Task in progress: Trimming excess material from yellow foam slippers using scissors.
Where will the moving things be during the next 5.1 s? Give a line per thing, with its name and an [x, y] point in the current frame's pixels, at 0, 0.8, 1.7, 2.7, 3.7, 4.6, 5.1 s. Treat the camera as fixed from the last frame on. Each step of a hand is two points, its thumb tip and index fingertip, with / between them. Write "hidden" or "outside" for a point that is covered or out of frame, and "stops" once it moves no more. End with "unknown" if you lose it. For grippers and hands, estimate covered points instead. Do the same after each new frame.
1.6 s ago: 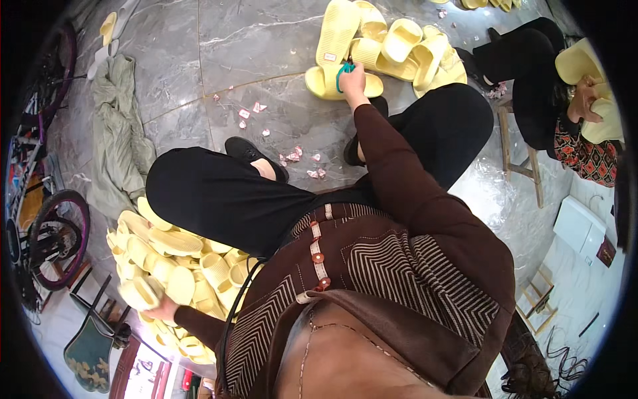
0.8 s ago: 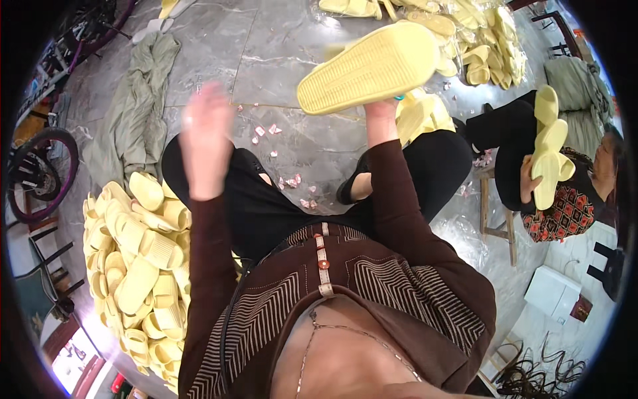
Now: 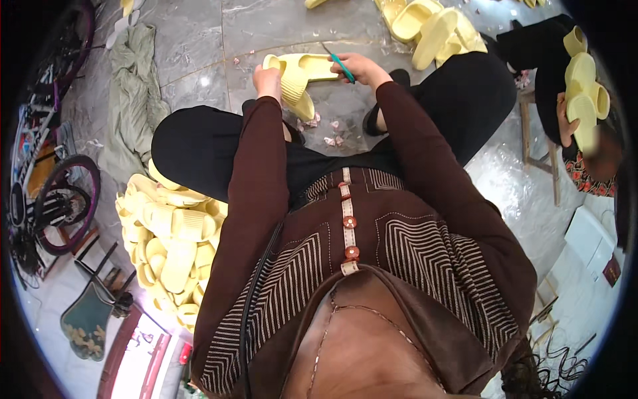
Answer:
teal-handled scissors: [338, 63] [309, 66] [312, 67] [313, 71] [307, 66] stops
yellow foam slipper: [302, 68] [253, 67] [238, 56] [246, 61] [239, 55] [243, 60] [246, 63]
yellow foam slipper: [296, 95] [291, 53] [293, 39] [300, 43] [294, 49] [292, 60] [288, 56]
left hand: [276, 68]/[274, 61] [231, 60]/[236, 41] [218, 54]/[225, 32] [226, 57]/[236, 34] [220, 52]/[223, 29] [224, 59]/[235, 35] [227, 60]/[241, 38]
right hand: [330, 69]/[328, 63] [309, 72]/[291, 70] [314, 76]/[295, 75] [316, 78]/[295, 79] [305, 77]/[291, 70] [309, 79]/[288, 72] [309, 75]/[286, 68]

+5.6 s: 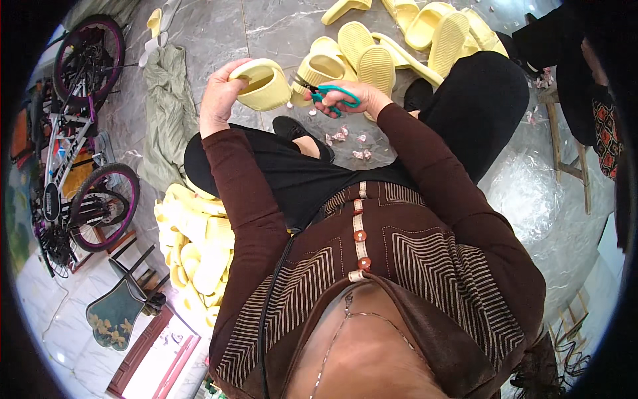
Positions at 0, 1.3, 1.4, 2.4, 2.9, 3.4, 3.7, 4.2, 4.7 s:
teal-handled scissors: [323, 92] [365, 13] [376, 9] outside outside outside outside [390, 47] [370, 4]
yellow foam slipper: [261, 84] [347, 46] [353, 45] [348, 33] outside [341, 13] [340, 16] [124, 176] hidden
yellow foam slipper: [318, 75] [320, 88] [320, 88] [335, 95] [333, 50] [312, 54] [309, 53] [141, 200] hidden
yellow foam slipper: [377, 70] [377, 70] [377, 70] [377, 70] [377, 70] [377, 70] [377, 70] [377, 70] [352, 63]
yellow foam slipper: hidden hidden hidden [402, 64] [402, 64] [402, 64] [402, 64] [407, 76] [383, 74]
left hand: [245, 83]/[252, 61] [311, 30]/[309, 19] [310, 36]/[306, 29] [326, 84]/[330, 76] [279, 46]/[311, 44] [265, 53]/[293, 44] [282, 51]/[293, 47] [138, 243]/[140, 227] [157, 211]/[158, 205]
right hand: [326, 102]/[308, 98] [361, 16]/outside [368, 8]/outside [368, 3]/outside outside outside outside [375, 48]/[384, 43] [366, 16]/[366, 5]

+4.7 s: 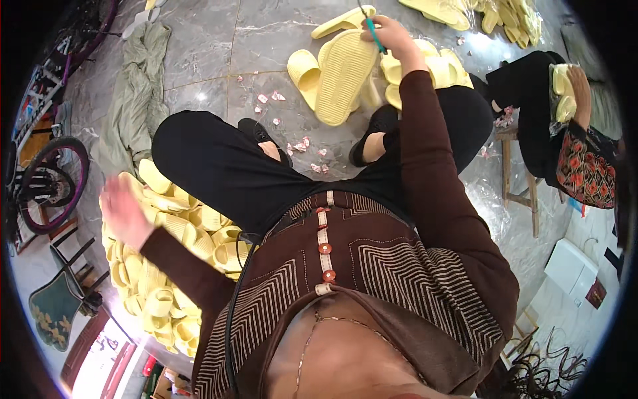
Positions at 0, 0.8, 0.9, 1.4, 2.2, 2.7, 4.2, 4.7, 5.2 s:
teal-handled scissors: [371, 28] [352, 80] [353, 84] [349, 106] [339, 127] [320, 125] [369, 51] [332, 45] [389, 34]
yellow foam slipper: [344, 76] [324, 87] [327, 91] [318, 123] [291, 102] [277, 73] [343, 60] [309, 69] [351, 50]
yellow foam slipper: [370, 92] [351, 63] [358, 69] [359, 126] [330, 130] [305, 134] [314, 120] [286, 123] [301, 79]
left hand: [112, 188]/[113, 183] [311, 75]/[308, 70] [314, 82]/[310, 76] [319, 106]/[317, 98] [308, 99]/[311, 92] [298, 91]/[301, 87] [301, 124]/[295, 119] [286, 128]/[286, 125] [279, 74]/[284, 71]
right hand: [364, 37]/[367, 28] [352, 85]/[341, 68] [353, 90]/[343, 74] [343, 109]/[343, 107] [328, 124]/[326, 131] [314, 121]/[306, 127] [375, 27]/[383, 19] [336, 42]/[337, 32] [382, 31]/[385, 22]

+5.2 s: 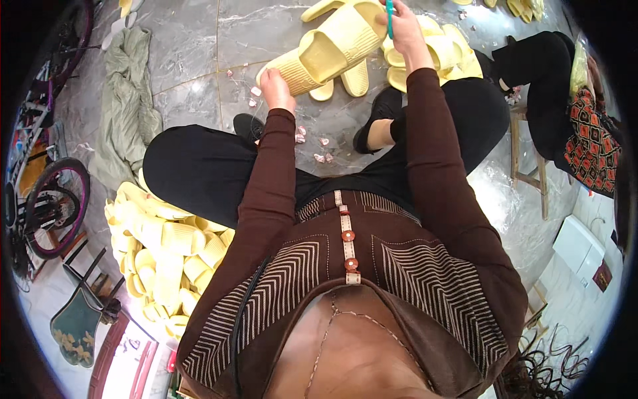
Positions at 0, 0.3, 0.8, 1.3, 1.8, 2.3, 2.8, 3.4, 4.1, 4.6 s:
teal-handled scissors: [390, 15] [412, 6] [403, 15] [393, 11] [379, 10] [365, 44] [379, 37] [354, 52] [331, 70] [314, 60]
yellow foam slipper: [349, 35] [356, 18] [355, 14] [348, 17] [334, 19] [110, 246] [147, 266] hidden hidden hidden
yellow foam slipper: [296, 70] [273, 50] [274, 34] [282, 34] [273, 36] [106, 273] [146, 284] hidden hidden hidden
yellow foam slipper: [321, 88] [321, 88] [321, 88] [321, 88] [321, 88] [321, 88] [321, 88] [321, 88] [289, 80] [366, 4]
yellow foam slipper: [354, 78] [354, 78] [354, 78] [354, 78] [354, 78] [354, 78] [354, 78] [329, 52] [304, 36] [334, 14]
left hand: [272, 66]/[277, 62] [239, 46]/[231, 45] [222, 38]/[238, 25] [235, 40]/[251, 32] [238, 37]/[241, 32] [101, 281]/[94, 295] [149, 287]/[141, 292] [277, 35]/[276, 35] [291, 65]/[290, 64] [252, 23]/[248, 20]
right hand: [382, 12]/[384, 2] [398, 9]/outside [388, 10]/[400, 3] [381, 10]/[391, 2] [365, 13]/[378, 4] [352, 41]/[371, 37] [364, 38]/[379, 33] [337, 52]/[345, 46] [318, 71]/[321, 64] [310, 66]/[297, 54]

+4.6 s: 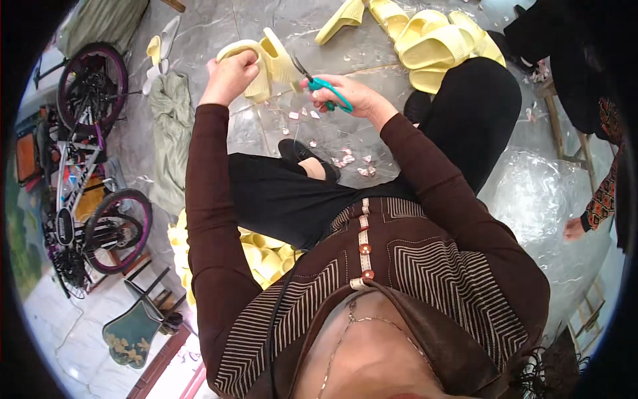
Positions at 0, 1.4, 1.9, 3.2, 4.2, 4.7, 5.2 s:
teal-handled scissors: [320, 86] [321, 85] [338, 35] [451, 22] outside outside [373, 20]
yellow foam slipper: [249, 70] [272, 80] [313, 93] [402, 30] [304, 29] [311, 37] [147, 238]
yellow foam slipper: [280, 60] [311, 75] [358, 70] [346, 57] [266, 75] [281, 72] [165, 246]
left hand: [259, 65]/[256, 63] [278, 76]/[275, 71] [316, 75]/[315, 61] [344, 69]/[325, 63] [200, 95]/[229, 78] [215, 87]/[243, 75] [210, 209]/[201, 201]
right hand: [316, 92]/[306, 83] [311, 92]/[307, 86] [330, 38]/[332, 23] [441, 24]/[453, 11] outside [354, 7]/outside [337, 12]/[338, 13]

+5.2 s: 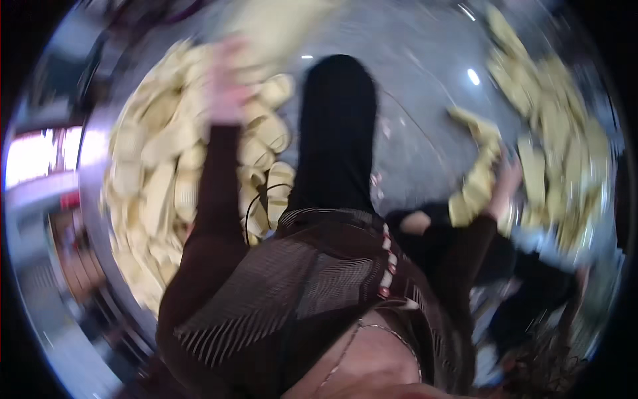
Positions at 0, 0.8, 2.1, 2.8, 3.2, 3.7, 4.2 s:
teal-handled scissors: [499, 170] [473, 168] [457, 147] [457, 164] [457, 161] [480, 172] [455, 173]
yellow foam slipper: [474, 125] [474, 125] [435, 124] [433, 100] [452, 95] [450, 101] [443, 98]
yellow foam slipper: [496, 173] [496, 173] [450, 164] [455, 148] [479, 149] [470, 152] [469, 150]
left hand: [340, 95]/[346, 81] [209, 34]/[220, 30] [439, 134]/[431, 131] [431, 117]/[432, 111] [446, 114]/[449, 106] [445, 117]/[446, 107] [440, 116]/[442, 111]
right hand: [504, 148]/[501, 147] [469, 158]/[471, 162] [450, 146]/[458, 140] [451, 160]/[455, 153] [456, 162]/[451, 147] [474, 164]/[473, 156] [457, 162]/[460, 163]

